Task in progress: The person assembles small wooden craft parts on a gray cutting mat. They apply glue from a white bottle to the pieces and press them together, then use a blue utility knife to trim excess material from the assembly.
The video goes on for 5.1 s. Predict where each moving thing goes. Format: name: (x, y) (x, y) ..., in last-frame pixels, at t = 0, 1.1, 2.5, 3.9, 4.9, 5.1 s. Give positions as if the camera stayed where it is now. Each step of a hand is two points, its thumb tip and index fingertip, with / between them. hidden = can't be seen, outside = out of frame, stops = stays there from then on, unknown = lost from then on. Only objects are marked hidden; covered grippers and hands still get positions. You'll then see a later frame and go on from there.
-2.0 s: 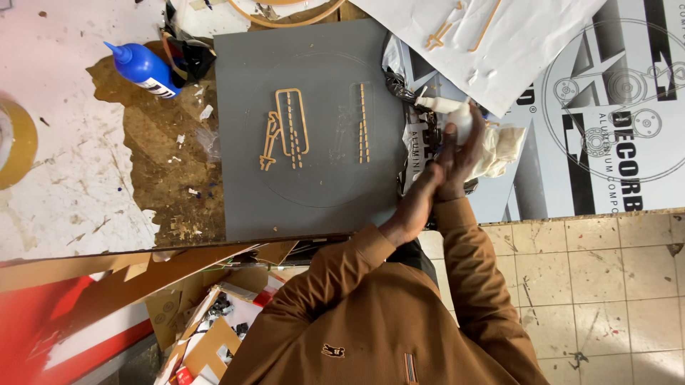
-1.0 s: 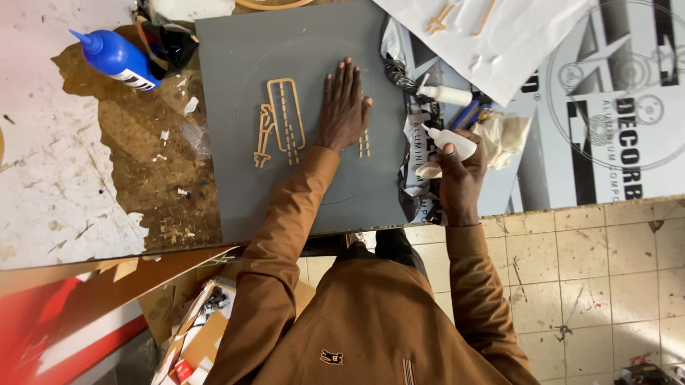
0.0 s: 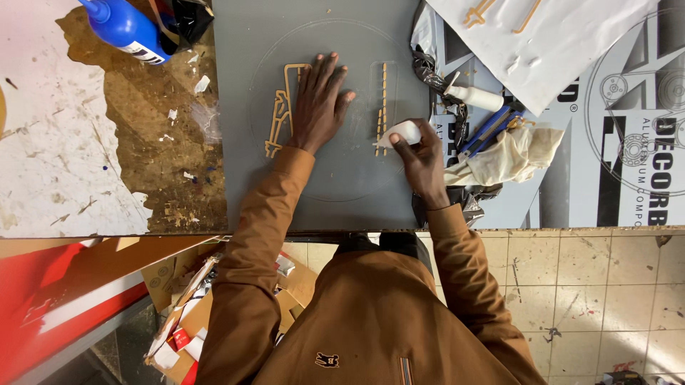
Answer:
small translucent white glue bottle: (401, 135) (371, 146) (370, 146) (377, 144) (375, 139) (371, 138)
right hand: (391, 134)/(398, 130) (366, 150)/(375, 147) (366, 151)/(375, 147) (373, 145)/(379, 142) (369, 142)/(377, 139) (363, 140)/(373, 136)

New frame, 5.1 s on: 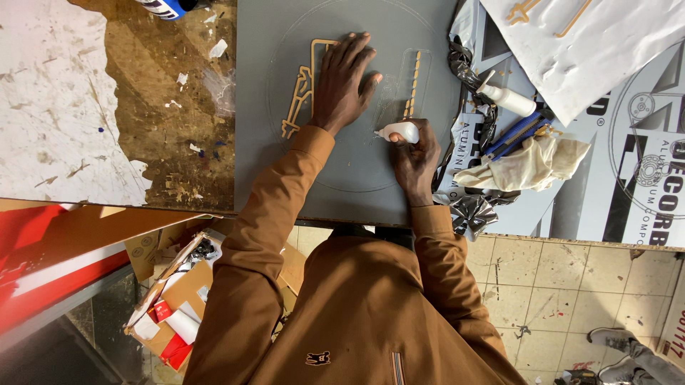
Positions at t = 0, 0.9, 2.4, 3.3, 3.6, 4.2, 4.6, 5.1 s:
small translucent white glue bottle: (400, 132) (392, 129) (391, 139) (402, 126) (402, 125) (406, 116) (410, 112) (411, 105)
right hand: (394, 132)/(401, 129) (384, 132)/(391, 126) (385, 142)/(390, 135) (399, 127)/(403, 125) (398, 127)/(403, 123) (401, 116)/(405, 114) (407, 110)/(410, 111) (407, 106)/(413, 105)

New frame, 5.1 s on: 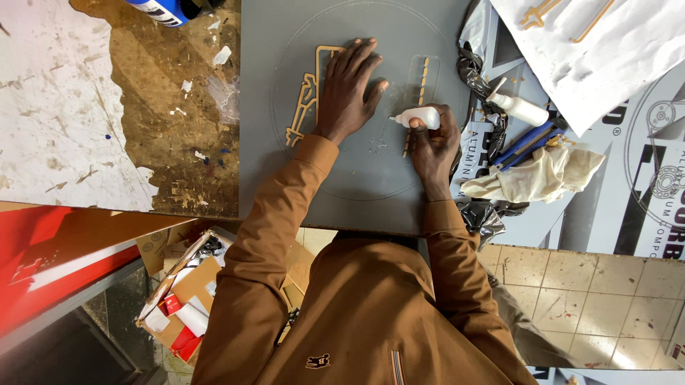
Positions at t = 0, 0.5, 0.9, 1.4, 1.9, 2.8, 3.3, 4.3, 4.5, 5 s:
small translucent white glue bottle: (418, 118) (422, 116) (427, 111) (431, 112) (429, 121) (429, 124) (427, 134) (434, 142) (441, 142) (439, 103)
right hand: (414, 119)/(421, 116) (419, 117)/(425, 113) (423, 113)/(428, 109) (427, 111)/(433, 110) (426, 121)/(432, 118) (427, 127)/(432, 123) (423, 135)/(429, 132) (429, 142)/(435, 140) (440, 139)/(444, 137) (434, 99)/(439, 102)

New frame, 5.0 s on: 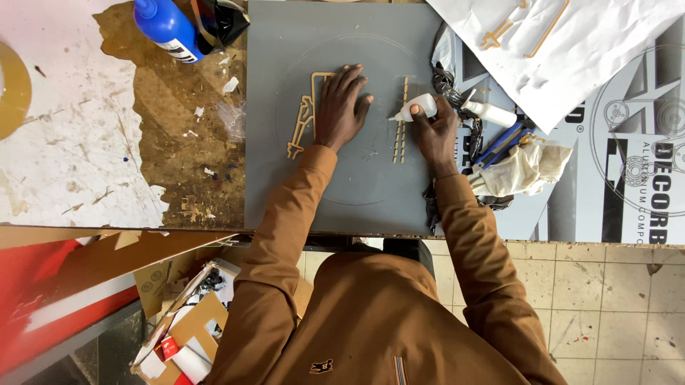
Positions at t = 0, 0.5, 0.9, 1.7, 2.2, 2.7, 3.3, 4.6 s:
small translucent white glue bottle: (417, 108) (416, 101) (415, 96) (414, 90) (416, 83) (417, 80) (418, 74) (422, 70)
right hand: (412, 104)/(418, 109) (413, 99)/(418, 100) (412, 91)/(416, 95) (407, 87)/(414, 88) (410, 78)/(415, 80) (411, 76)/(418, 75) (411, 72)/(418, 72) (414, 67)/(423, 65)

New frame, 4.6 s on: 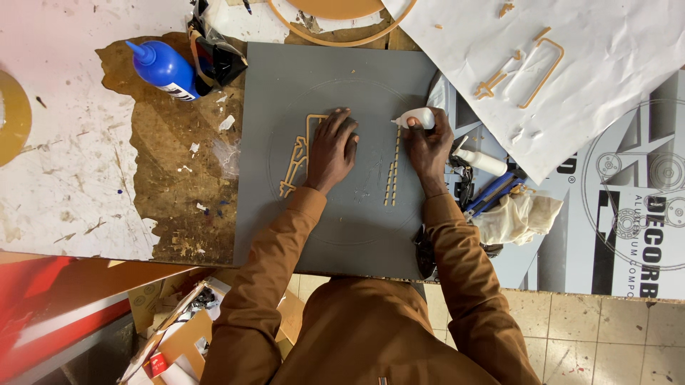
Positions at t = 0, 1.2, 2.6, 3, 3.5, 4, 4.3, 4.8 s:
small translucent white glue bottle: (416, 119) (422, 118) (433, 128) (433, 136) (435, 136) (435, 141) (434, 148) (433, 159)
right hand: (408, 116)/(418, 114) (411, 115)/(422, 111) (424, 124)/(439, 121) (424, 134)/(437, 132) (429, 134)/(440, 131) (428, 138)/(439, 135) (427, 146)/(438, 142) (428, 157)/(438, 154)

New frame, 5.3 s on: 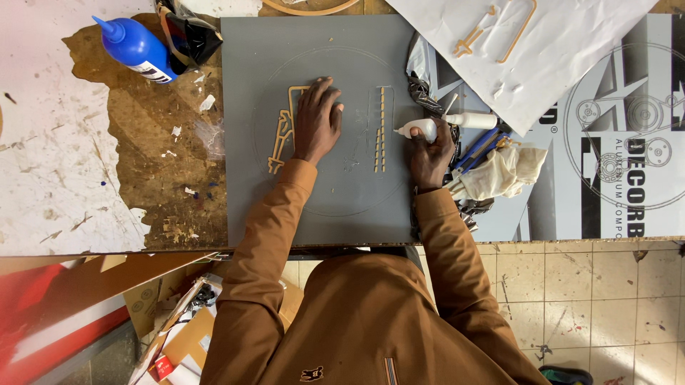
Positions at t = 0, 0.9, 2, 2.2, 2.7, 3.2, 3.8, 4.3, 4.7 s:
small translucent white glue bottle: (418, 129) (417, 146) (414, 154) (416, 153) (424, 141) (376, 134) (372, 138) (372, 131) (373, 126)
right hand: (414, 127)/(425, 123) (414, 145)/(423, 144) (409, 154)/(418, 154) (411, 153)/(419, 153) (430, 137)/(427, 136) (366, 132)/(375, 131) (361, 139)/(374, 139) (361, 131)/(375, 131) (362, 126)/(374, 125)

